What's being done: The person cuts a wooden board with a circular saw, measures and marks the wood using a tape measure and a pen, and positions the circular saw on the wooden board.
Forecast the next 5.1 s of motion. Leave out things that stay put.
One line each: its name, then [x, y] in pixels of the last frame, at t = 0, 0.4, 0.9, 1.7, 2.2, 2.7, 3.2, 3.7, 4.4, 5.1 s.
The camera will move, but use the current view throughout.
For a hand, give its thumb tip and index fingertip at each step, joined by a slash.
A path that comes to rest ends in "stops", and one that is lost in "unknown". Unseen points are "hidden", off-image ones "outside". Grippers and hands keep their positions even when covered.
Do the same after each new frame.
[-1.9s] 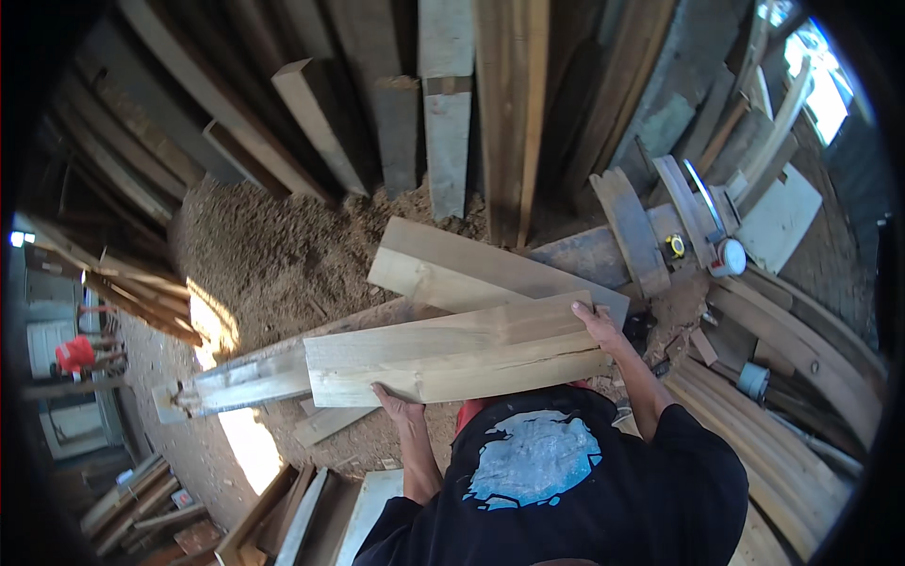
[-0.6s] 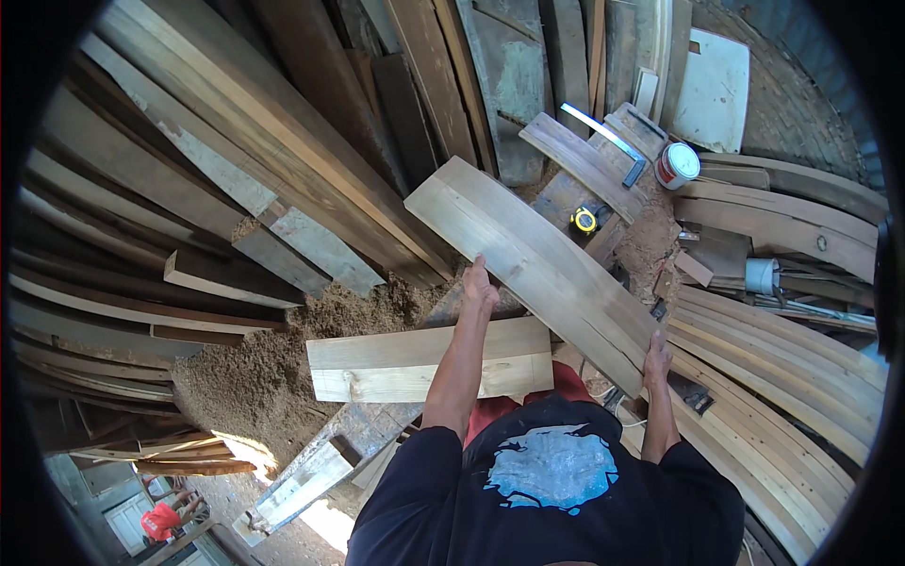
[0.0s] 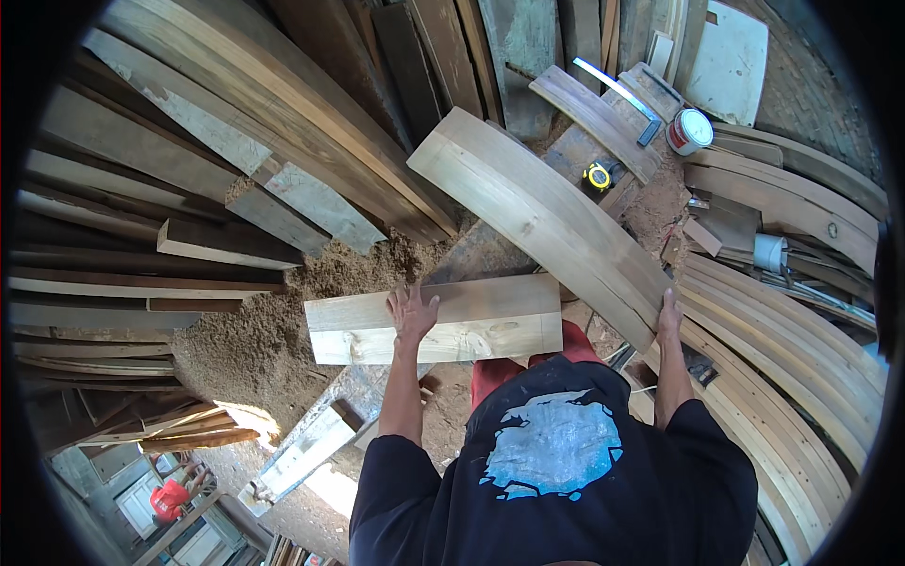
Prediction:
wide pale wooden board with a crack: [552, 222] [550, 219] [552, 217] [512, 222] stops
two-tone wooden board with knots: [436, 321] [436, 326] [448, 340] [437, 344] [427, 359] [403, 386] [396, 385] [391, 380] [440, 334] [407, 341]
narrow brown wooden plank: [304, 453] [304, 453] [304, 453] [304, 453] [304, 453] [304, 453] [304, 453] [304, 453] [313, 446] [324, 477]
left hand: [436, 297]/[416, 277] [430, 301]/[418, 292] [427, 328]/[411, 317] [404, 377]/[410, 372] [407, 395]/[404, 385] [378, 426]/[382, 418] [377, 421]/[381, 414] [377, 421]/[378, 411] [327, 405]/[335, 438] [345, 467]/[340, 484]
right hand: [669, 288]/[665, 291] [665, 284]/[665, 288] [654, 297]/[657, 297] [546, 310]/[557, 280] [545, 317]/[559, 279] [491, 336]/[494, 307] [476, 304]/[495, 293] [462, 287]/[497, 267] [554, 242]/[581, 222] [491, 243]/[521, 226]

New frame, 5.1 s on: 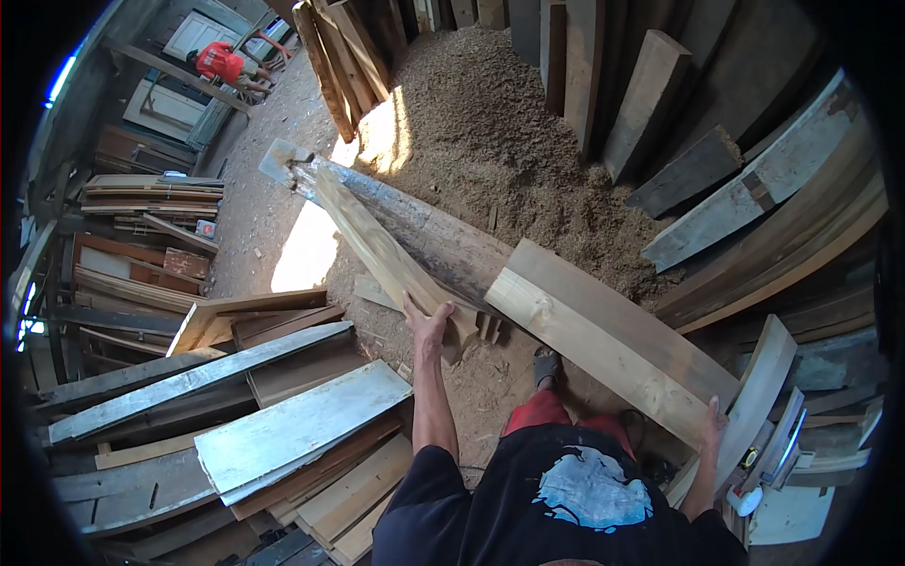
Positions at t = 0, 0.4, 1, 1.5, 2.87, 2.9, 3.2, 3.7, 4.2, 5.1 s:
two-tone wooden board with knots: [611, 340] [490, 258] [448, 235] stops
narrow brown wooden plank: [393, 263] [389, 259] [424, 262] [466, 265] [561, 328] [572, 330] [625, 346] [677, 390] [657, 382] [661, 382]
left hand: [448, 305]/[402, 293] [447, 307]/[403, 292] [513, 301]/[454, 301] [486, 287]/[468, 276] [511, 296]/[517, 292] [522, 300]/[527, 296] [607, 344]/[605, 339] [638, 361]/[634, 358] [635, 364]/[627, 367] [652, 435]/[646, 421]
right hand: [713, 399]/[716, 413] [577, 310]/[588, 318] [527, 315]/[530, 309] [593, 314]/[595, 315] [656, 402]/[658, 394] [666, 404]/[667, 398] [730, 422]/[723, 427] [748, 438]/[744, 440] [735, 456]/[748, 457] [764, 457]/[763, 450]

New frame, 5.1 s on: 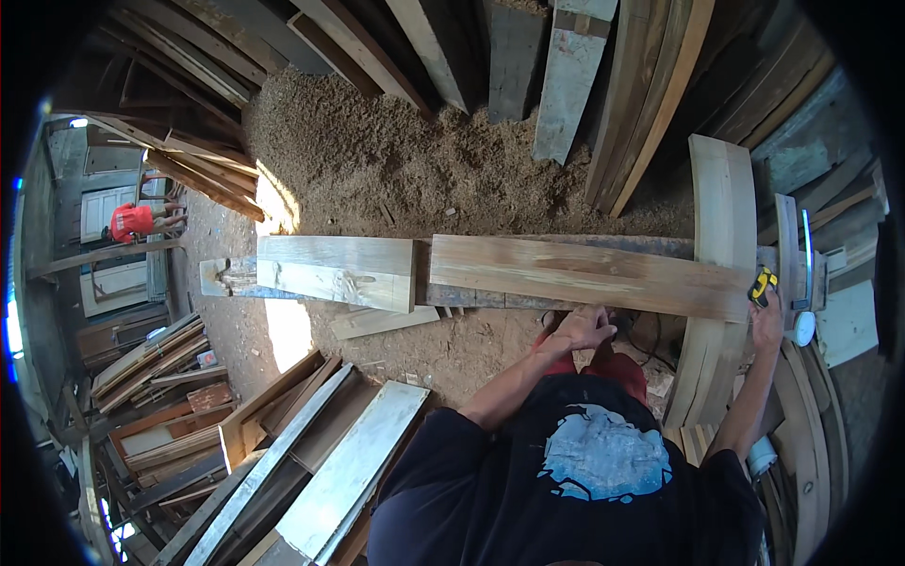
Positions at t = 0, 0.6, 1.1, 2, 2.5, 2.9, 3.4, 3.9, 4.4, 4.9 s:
narrow brown wooden plank: [594, 276] [594, 270] [614, 275] [590, 270] stops
yellow and black tape measure: [762, 286] [597, 262] [590, 268] [571, 268] [575, 268] [593, 272] [554, 309] [560, 322] [663, 292] [636, 293]
black pen: hidden hidden hidden [813, 277] [780, 269] [689, 290] [568, 318] [571, 329] [671, 295] [645, 296]
left hand: [614, 334]/[603, 322] [587, 306]/[582, 250] [586, 288]/[581, 238] [558, 280]/[560, 245] [569, 278]/[561, 246] [603, 280]/[584, 251] [554, 312]/[559, 301] [555, 317]/[554, 313] [463, 286]/[459, 293] [499, 275]/[507, 287]
right hand: [768, 286]/[766, 277] [590, 275]/[610, 242] [754, 304]/[754, 305] [815, 289]/[817, 285] [780, 266]/[777, 270] [681, 280]/[672, 275] [552, 320]/[555, 303] [561, 341]/[559, 311] [660, 290]/[666, 279] [637, 288]/[645, 278]

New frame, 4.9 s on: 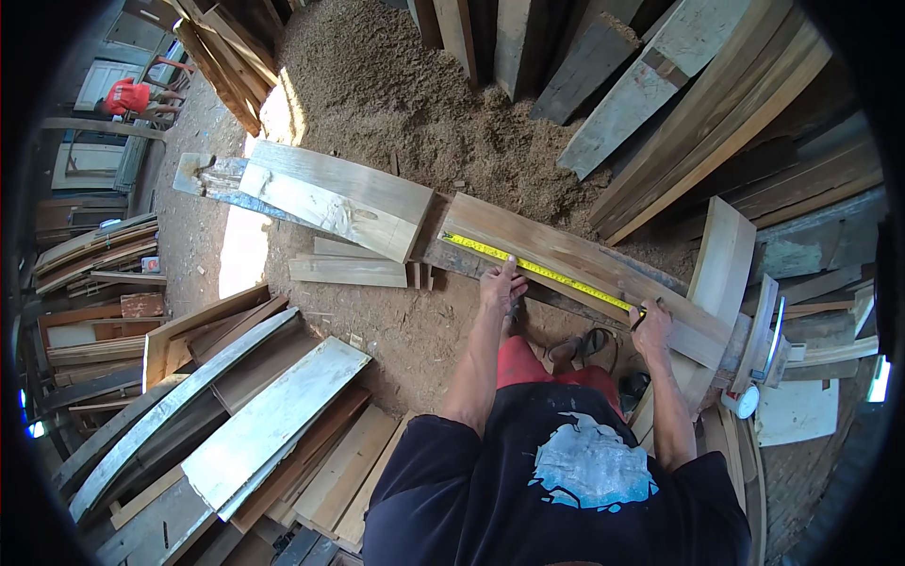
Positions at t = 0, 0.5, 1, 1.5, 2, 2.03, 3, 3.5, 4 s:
narrow brown wooden plank: [591, 272] [591, 272] [589, 270] [600, 288] stops
left hand: [510, 255]/[511, 270] [506, 254]/[509, 267] [444, 241]/[434, 230] [464, 265]/[452, 254] [546, 279]/[549, 271] [545, 279]/[548, 271] [541, 277]/[545, 268] stops

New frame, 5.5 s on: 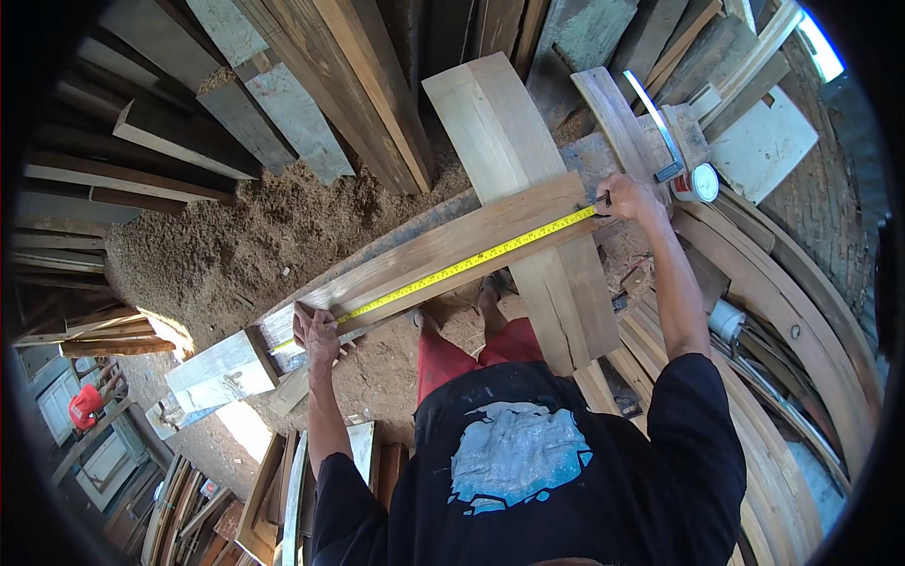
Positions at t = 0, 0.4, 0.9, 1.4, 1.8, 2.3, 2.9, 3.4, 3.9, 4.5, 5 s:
black pen: [607, 198] [607, 195] [612, 200] [615, 203] [621, 202] [622, 203] [621, 202] [605, 192] [620, 240] [602, 244] [598, 243]
left hand: [333, 325]/[331, 318] [371, 297]/[368, 294] [468, 265]/[465, 255] [474, 261]/[474, 256] stops
right hand: [599, 212]/[604, 199] [597, 211]/[604, 197] [600, 209]/[608, 194] [605, 208]/[613, 196] [613, 208]/[620, 196] [614, 209]/[621, 199] [613, 209]/[619, 198] [601, 208]/[601, 197] [595, 221]/[596, 209] [578, 237]/[577, 231] [576, 236]/[575, 232]

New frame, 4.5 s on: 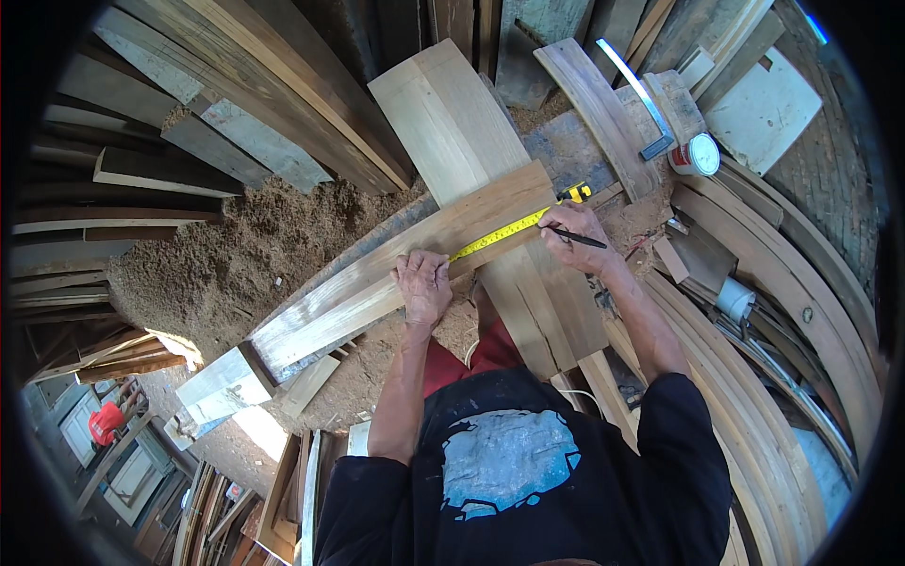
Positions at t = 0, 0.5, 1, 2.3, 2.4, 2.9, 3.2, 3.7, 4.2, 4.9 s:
yellow and black tape measure: [577, 194] [577, 193] hidden [578, 198] [576, 197] [574, 205] [579, 212] [582, 208] [573, 206] [422, 283]
black pen: [577, 238] [573, 237] [573, 236] [582, 189] [579, 189] [574, 193] [584, 188] hidden hidden [451, 274]
right hand: [550, 232]/[548, 226] [548, 231]/[547, 227] [547, 230]/[546, 229] [574, 207]/[568, 186] [574, 211]/[567, 190] [570, 220]/[566, 195] [567, 211]/[567, 205] [568, 191]/[576, 196] [578, 215]/[579, 196] [433, 275]/[448, 254]

